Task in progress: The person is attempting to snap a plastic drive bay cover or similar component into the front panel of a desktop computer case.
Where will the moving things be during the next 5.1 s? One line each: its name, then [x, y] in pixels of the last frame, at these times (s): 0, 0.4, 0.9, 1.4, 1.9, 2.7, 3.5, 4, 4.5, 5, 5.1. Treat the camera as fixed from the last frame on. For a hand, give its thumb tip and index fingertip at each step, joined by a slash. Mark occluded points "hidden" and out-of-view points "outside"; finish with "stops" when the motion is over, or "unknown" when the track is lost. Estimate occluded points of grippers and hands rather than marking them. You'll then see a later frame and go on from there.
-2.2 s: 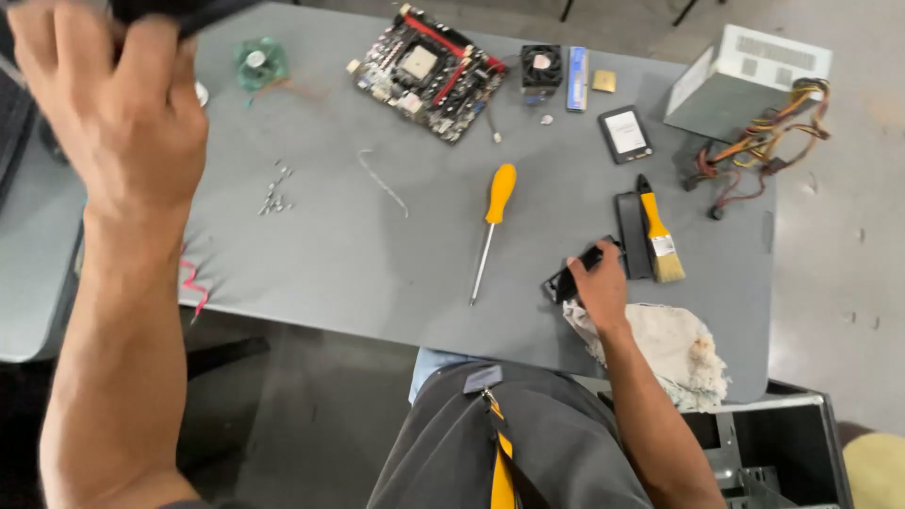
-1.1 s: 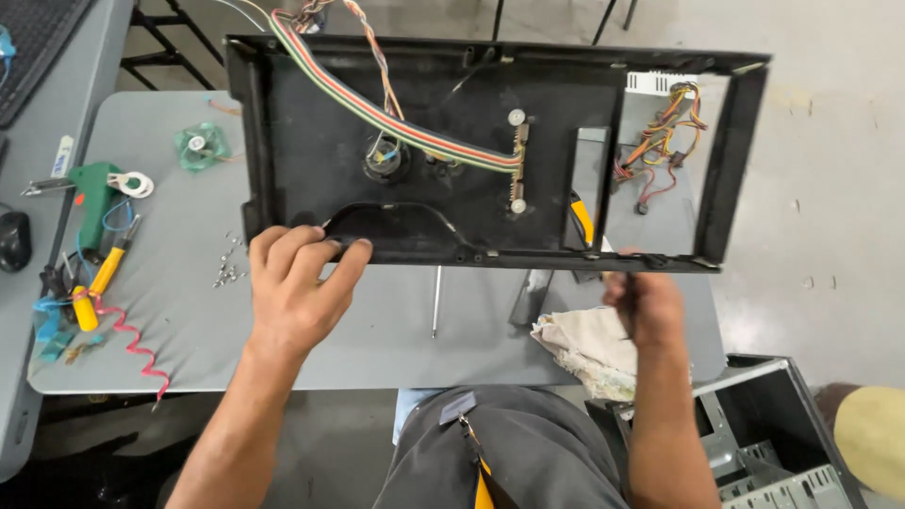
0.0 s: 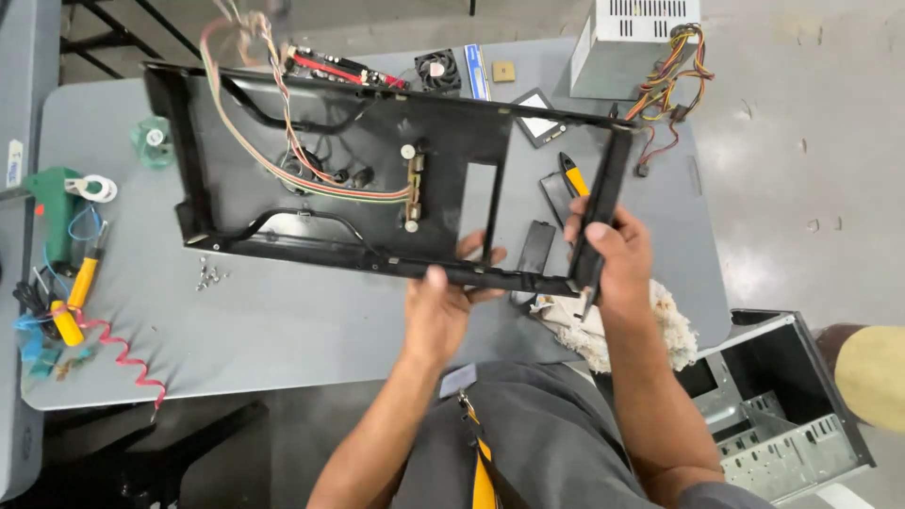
black computer case front panel with wires: [396, 181] [325, 227] [263, 258] [258, 270] [314, 262] [337, 261] [350, 241] [351, 240] [345, 262] stops
small black plastic drive bay cover: [593, 287] [551, 292] [545, 377] [556, 381] [475, 263] [469, 273] [461, 270] [463, 271] [459, 282] [467, 280] [468, 279]
left hand: [436, 268]/[452, 231] [441, 285]/[423, 257] [426, 287]/[408, 261] [430, 297]/[418, 273] [463, 308]/[441, 277] [474, 324]/[451, 285] [459, 312]/[417, 276] [458, 318]/[419, 283] [461, 331]/[421, 289] [471, 334]/[441, 291] [473, 337]/[443, 296]
right hand: [591, 225]/[578, 207] [569, 248]/[560, 261] [554, 387]/[533, 395] [553, 378]/[540, 363] [477, 250]/[478, 251] [478, 245]/[482, 270] [461, 276]/[464, 276] [474, 281]/[467, 271] [464, 292]/[464, 296] [475, 271]/[472, 264] [475, 271]/[476, 265]

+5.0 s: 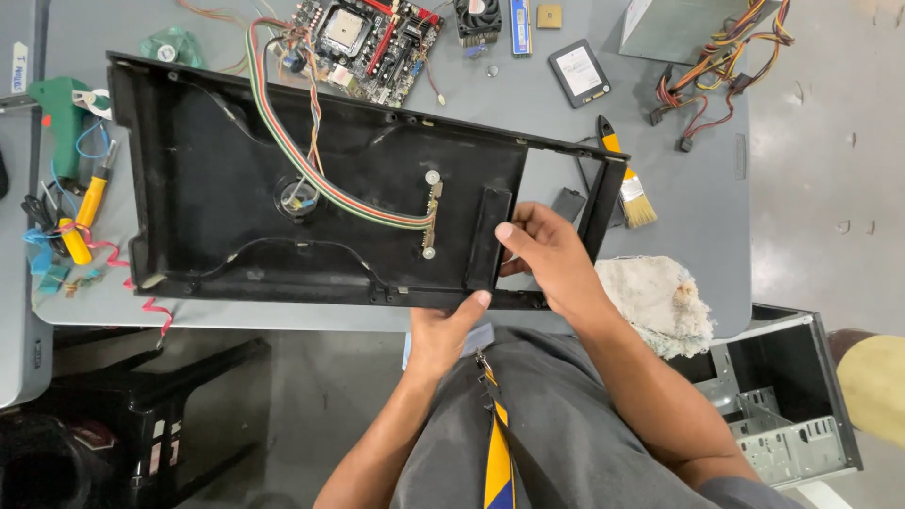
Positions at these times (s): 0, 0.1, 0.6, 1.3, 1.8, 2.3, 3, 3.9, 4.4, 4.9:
black computer case front panel with wires: [368, 201] [363, 205] [368, 211] [348, 222] [364, 213] [353, 226] [364, 226] [400, 193] [403, 179] [379, 176]
small black plastic drive bay cover: [488, 238] [490, 237] [498, 246] [486, 243] [494, 247] [496, 246] [498, 253] [489, 233] [491, 234] [481, 235]
left hand: [485, 294]/[459, 247] [486, 298]/[460, 252] [493, 298]/[476, 258] [489, 303]/[472, 261] [495, 309]/[472, 263] [502, 306]/[486, 268] [486, 313]/[478, 276] [474, 287]/[443, 255] [465, 265]/[465, 256] [463, 281]/[456, 267]
right hand: [498, 228]/[495, 221] [499, 229]/[499, 223] [512, 239]/[528, 280] [501, 241]/[511, 269] [511, 244]/[526, 273] [514, 243]/[527, 271] [504, 226]/[514, 242] [488, 262]/[498, 214] [476, 280]/[497, 192] [480, 283]/[485, 277]

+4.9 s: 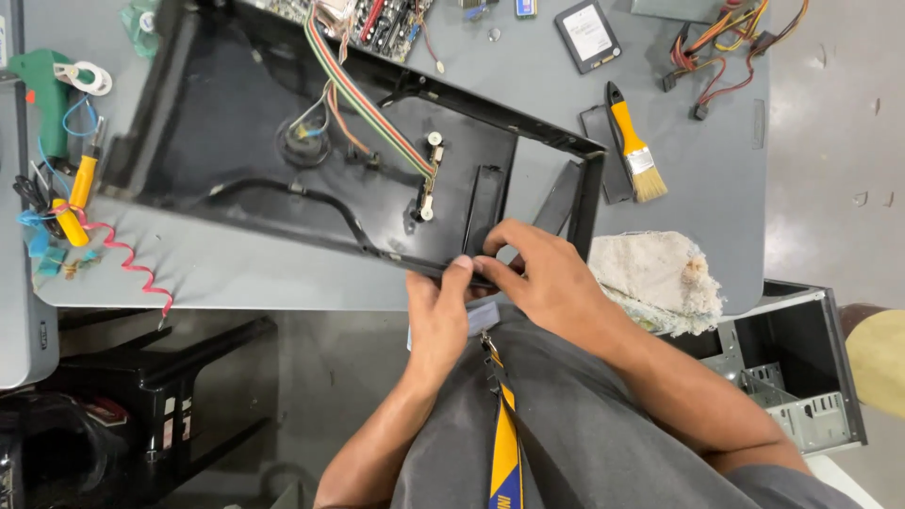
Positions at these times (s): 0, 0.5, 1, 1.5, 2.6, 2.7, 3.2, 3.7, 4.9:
black computer case front panel with wires: [375, 148] [370, 148] [390, 129] [381, 133] [457, 111] [479, 119] [554, 116] [549, 132] [598, 127]
small black plastic drive bay cover: [484, 211] [490, 210] [514, 231] [523, 227] [474, 268] [474, 272] [507, 259] [504, 264] [513, 263]
left hand: [465, 259]/[457, 244] [454, 260]/[444, 235] [450, 273]/[436, 218] [480, 283]/[455, 227] [430, 248]/[453, 210] [437, 245]/[457, 207] [450, 250]/[452, 231] [446, 258]/[458, 259] [455, 271]/[458, 245]
right hand: [483, 261]/[487, 254] [483, 265]/[486, 270] [499, 292]/[490, 290] [507, 289]/[537, 303] [480, 298]/[483, 262] [482, 299]/[488, 257] [589, 219]/[606, 169] [569, 228]/[579, 218] [599, 239]/[609, 220]

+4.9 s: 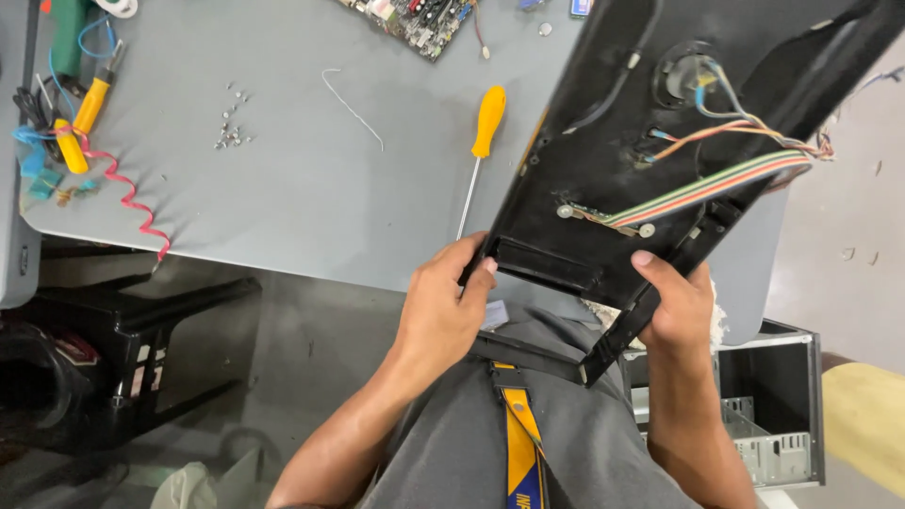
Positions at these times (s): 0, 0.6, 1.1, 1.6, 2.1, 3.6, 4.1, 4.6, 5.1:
black computer case front panel with wires: [658, 141] [703, 154] [716, 184] [696, 191] [636, 163] [669, 169] [677, 231] [663, 234] [658, 235]
small black plastic drive bay cover: [544, 264] [558, 284] [560, 300] [550, 293] [535, 283] [616, 253] [596, 268] [591, 268] [589, 266]
left hand: [491, 263]/[494, 238] [501, 305]/[504, 265] [503, 313]/[508, 289] [485, 279]/[497, 281] [490, 293]/[492, 292] [573, 221]/[583, 245] [595, 229]/[583, 273] [586, 232]/[587, 254] [575, 266]/[586, 257]
right hand: [631, 254]/[644, 236] [652, 278]/[658, 256] [644, 301]/[646, 276] [647, 300]/[644, 299] [637, 271]/[637, 254] [607, 269]/[631, 240] [597, 286]/[606, 263] [591, 286]/[597, 263] [589, 284]/[593, 263]

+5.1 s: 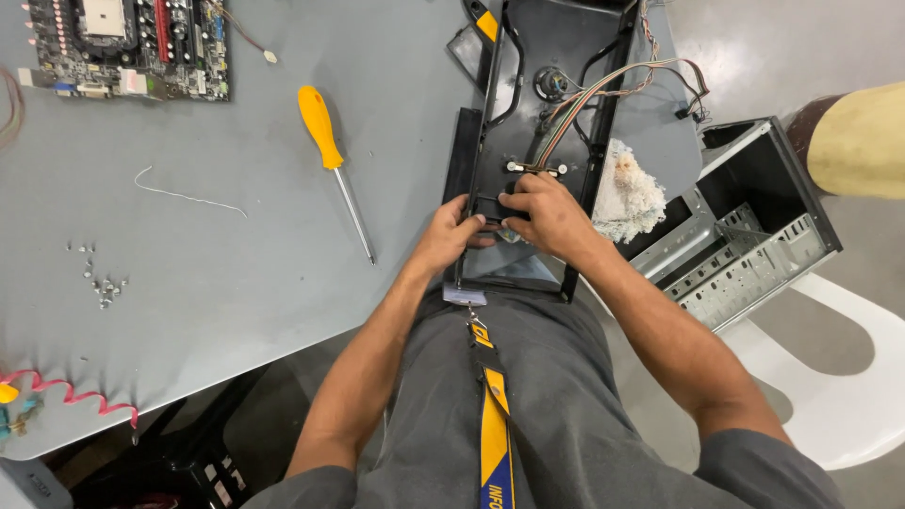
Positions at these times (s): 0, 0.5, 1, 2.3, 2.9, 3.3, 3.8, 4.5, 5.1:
left hand: [484, 217]/[492, 200] [484, 210]/[487, 202] [485, 210]/[489, 202] [492, 209]/[491, 209] [501, 198]/[492, 207] [502, 206]/[486, 206] [502, 203]/[489, 203] [499, 202]/[485, 202] [495, 203]/[470, 196]
right hand: [508, 225]/[500, 204] [561, 189]/[559, 175] [545, 216]/[547, 227] [545, 216]/[549, 228] [537, 214]/[547, 223] [549, 217]/[544, 224] [539, 215]/[539, 231] [542, 218]/[548, 230] [541, 212]/[543, 224]

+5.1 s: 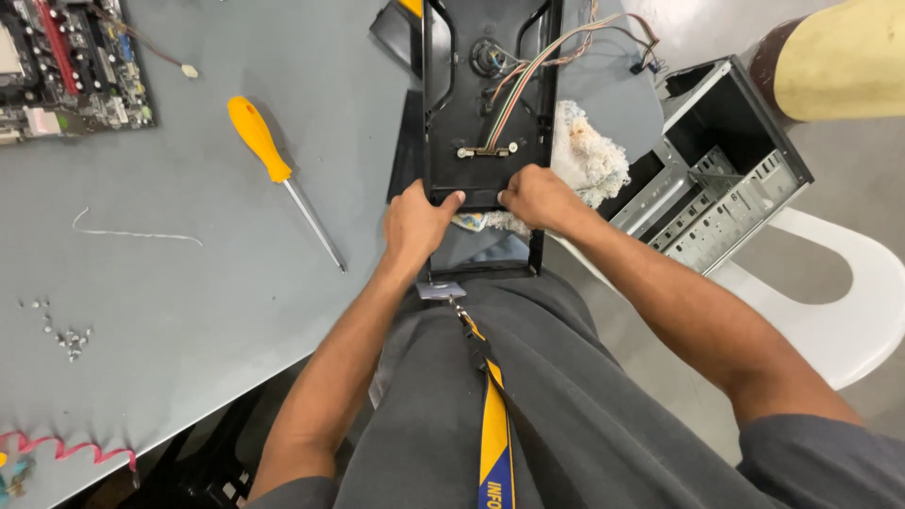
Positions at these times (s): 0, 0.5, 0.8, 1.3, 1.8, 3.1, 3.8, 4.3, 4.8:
left hand: [454, 193]/[428, 188] [494, 216]/[498, 201] [492, 213]/[496, 195] [493, 212]/[499, 192] [499, 213]/[505, 192] [498, 211]/[502, 192] [502, 207]/[504, 189] [499, 206]/[506, 188] [509, 192]/[500, 198]
right hand: [504, 193]/[508, 205] [536, 183]/[538, 176] [516, 195]/[544, 177] [516, 192]/[535, 176] [510, 197]/[531, 185] [508, 193]/[517, 197] [512, 186]/[540, 175] stops

